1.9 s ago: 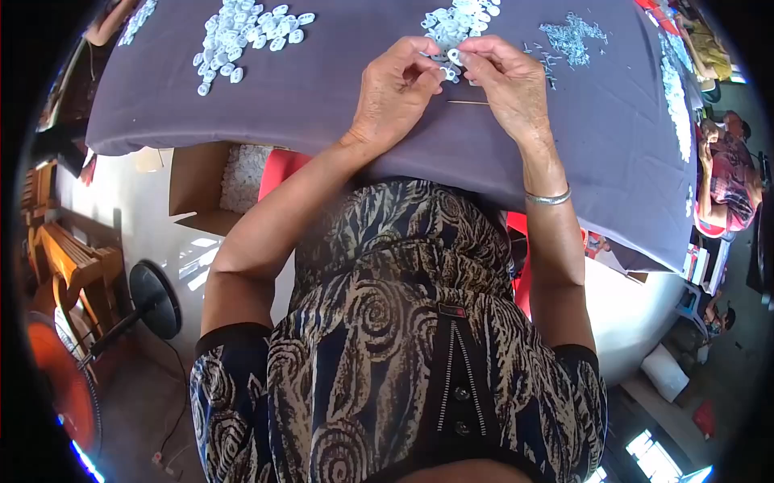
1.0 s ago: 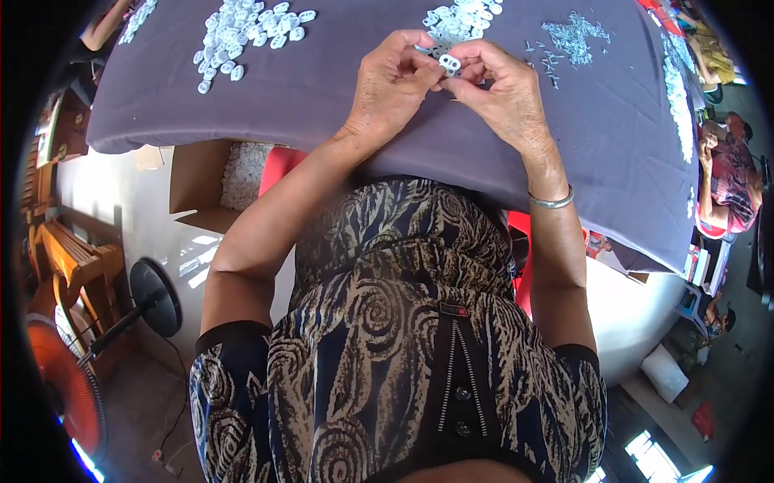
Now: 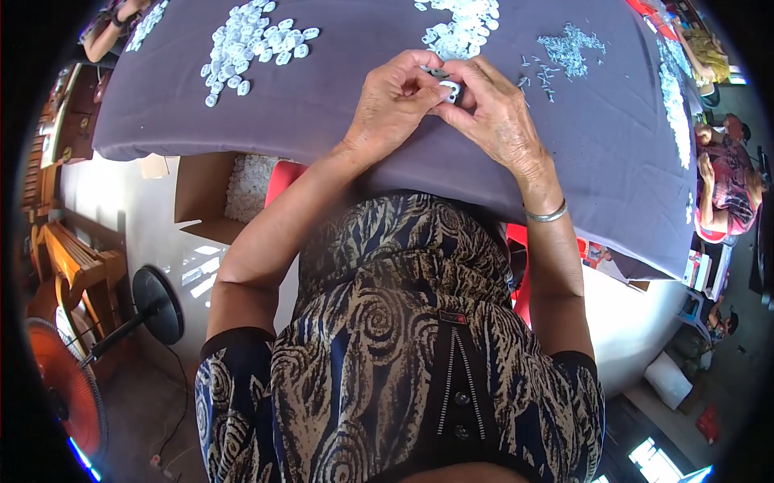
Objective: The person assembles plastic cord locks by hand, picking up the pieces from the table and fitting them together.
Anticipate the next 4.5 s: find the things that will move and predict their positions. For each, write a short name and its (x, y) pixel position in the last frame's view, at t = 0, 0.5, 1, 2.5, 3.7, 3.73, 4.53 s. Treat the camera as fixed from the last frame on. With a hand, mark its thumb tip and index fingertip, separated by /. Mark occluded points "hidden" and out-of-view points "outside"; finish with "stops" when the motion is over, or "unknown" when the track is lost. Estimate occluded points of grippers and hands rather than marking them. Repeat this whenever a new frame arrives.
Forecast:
white oval cord lock shell: (450, 91) (389, 50) (328, 20) hidden hidden hidden hidden
white plastic cord lock insert: hidden hidden hidden (485, 65) (477, 70) (477, 70) (456, 75)
left hand: (444, 88)/(446, 72) (444, 92)/(455, 71) (314, 20)/(320, 13) (370, 41)/(371, 40) (375, 45)/(376, 42) (374, 44)/(376, 42) (447, 84)/(450, 71)
right hand: (442, 104)/(446, 74) (437, 106)/(452, 100) (443, 104)/(469, 104) (504, 53)/(505, 49) (482, 71)/(486, 65) (481, 72)/(486, 65) (463, 84)/(462, 86)

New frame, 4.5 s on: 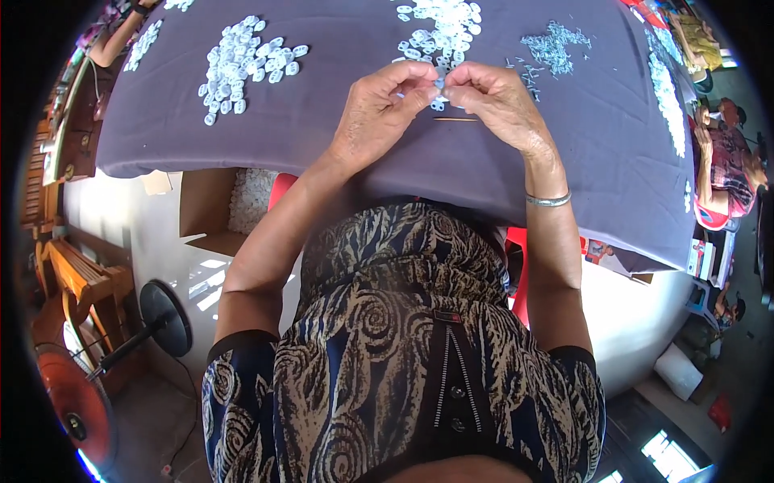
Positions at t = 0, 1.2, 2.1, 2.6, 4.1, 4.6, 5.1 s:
white plastic cord lock insert: (440, 83) (418, 82) (385, 69) (414, 78) (432, 98) (423, 96) (421, 103)
left hand: (433, 93)/(435, 80) (411, 85)/(417, 78) (384, 72)/(386, 60) (411, 84)/(416, 72) (424, 85)/(429, 77) (424, 101)/(433, 84) (416, 102)/(421, 91)
right hand: (449, 91)/(448, 94) (464, 71)/(459, 73) (472, 75)/(474, 65) (469, 73)/(466, 65) (437, 97)/(428, 81) (426, 94)/(427, 96) (423, 103)/(426, 104)

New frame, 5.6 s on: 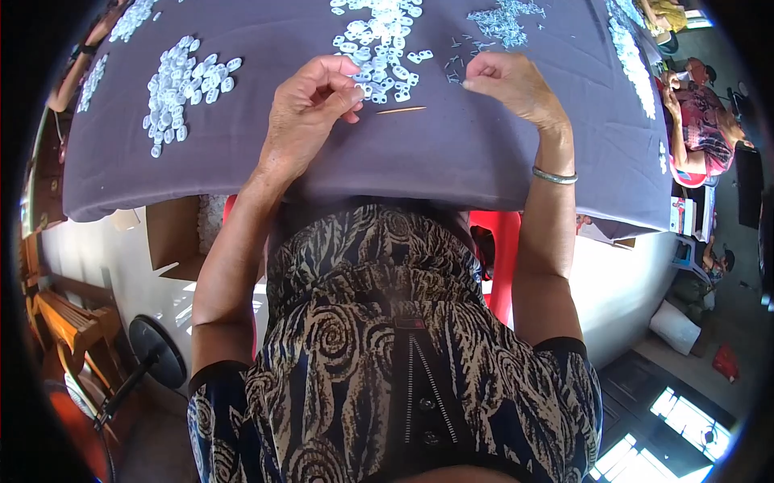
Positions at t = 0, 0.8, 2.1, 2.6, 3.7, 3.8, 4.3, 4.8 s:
white plastic cord lock insert: (362, 89) (363, 84) (359, 78) (354, 78) (327, 66) stops
small metal spring: hidden (363, 67) (357, 69) (354, 71) (325, 59) (328, 58) hidden hidden
left hand: (358, 90)/(360, 71) (361, 86)/(357, 67) (356, 83)/(352, 65) (351, 79)/(344, 69) (321, 69)/(314, 66) (323, 68)/(316, 65) (326, 68)/(320, 65) (328, 70)/(322, 65)
right hand: (470, 79)/(477, 79) (371, 65)/(365, 64) (364, 67)/(358, 67) (361, 65)/(356, 68) (426, 39)/(424, 36) (412, 48)/(411, 44) (406, 72)/(407, 61) (413, 72)/(413, 63)

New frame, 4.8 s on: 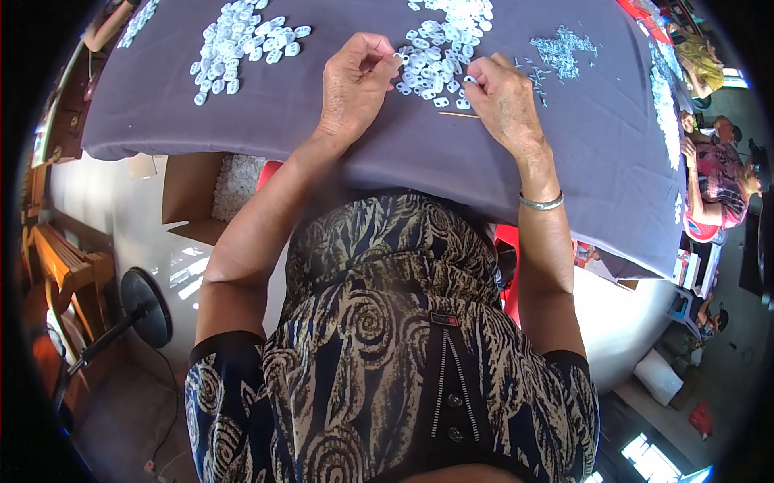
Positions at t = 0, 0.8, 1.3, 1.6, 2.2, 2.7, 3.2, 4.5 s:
white plastic cord lock insert: (400, 58) (415, 66) (434, 86) (434, 87) (437, 87) hidden hidden hidden
white oval cord lock shell: (469, 80) (476, 77) (451, 67) (450, 69) (442, 74) (437, 75) (424, 80) (419, 75)
left hand: (398, 59)/(393, 54) (415, 67)/(408, 63) (433, 86)/(424, 80) (435, 89)/(424, 83) (435, 88)/(429, 80) (431, 86)/(425, 80) (414, 86)/(413, 75) (429, 93)/(437, 69)
right hand: (474, 82)/(476, 73) (479, 76)/(481, 68) (460, 68)/(455, 63) (459, 68)/(453, 62) (452, 73)/(445, 68) (443, 83)/(441, 73) (424, 99)/(432, 78) (415, 111)/(430, 87)

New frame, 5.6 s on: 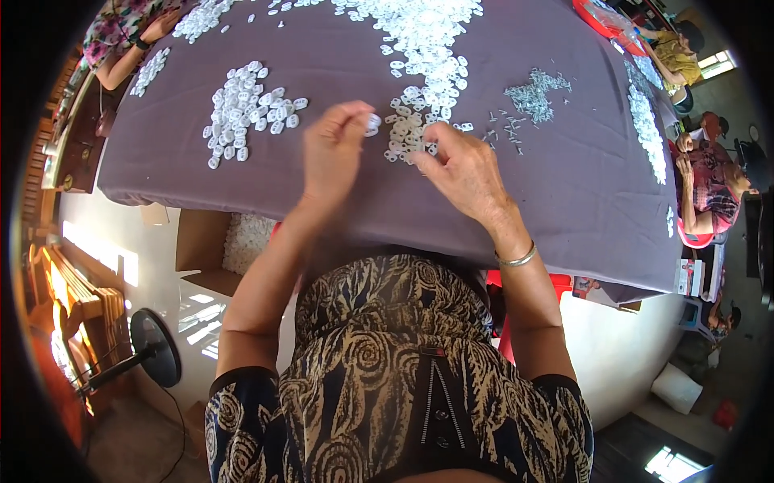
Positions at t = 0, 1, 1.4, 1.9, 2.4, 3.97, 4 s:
left hand: (365, 119)/(369, 114) (337, 99)/(346, 113) (336, 96)/(341, 130) (345, 101)/(345, 130) (373, 125)/(369, 110) (376, 134)/(380, 123) (376, 134)/(380, 124)
right hand: (418, 155)/(433, 142) (580, 109)/(541, 148) (573, 104)/(548, 145) (486, 121)/(487, 114) (461, 120)/(463, 114) (411, 122)/(405, 116) (412, 122)/(406, 116)

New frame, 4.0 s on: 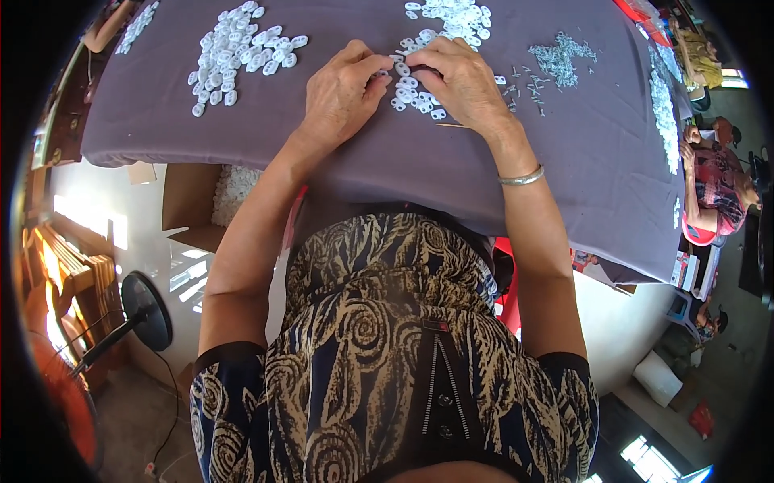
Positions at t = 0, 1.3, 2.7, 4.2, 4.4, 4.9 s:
left hand: (381, 79)/(386, 68) (379, 76)/(380, 62) (384, 74)/(385, 62) (433, 107)/(443, 84) (432, 102)/(438, 79) (435, 111)/(445, 84)
right hand: (422, 69)/(417, 61) (521, 88)/(522, 84) (523, 90)/(525, 88) (451, 108)/(446, 87) stops

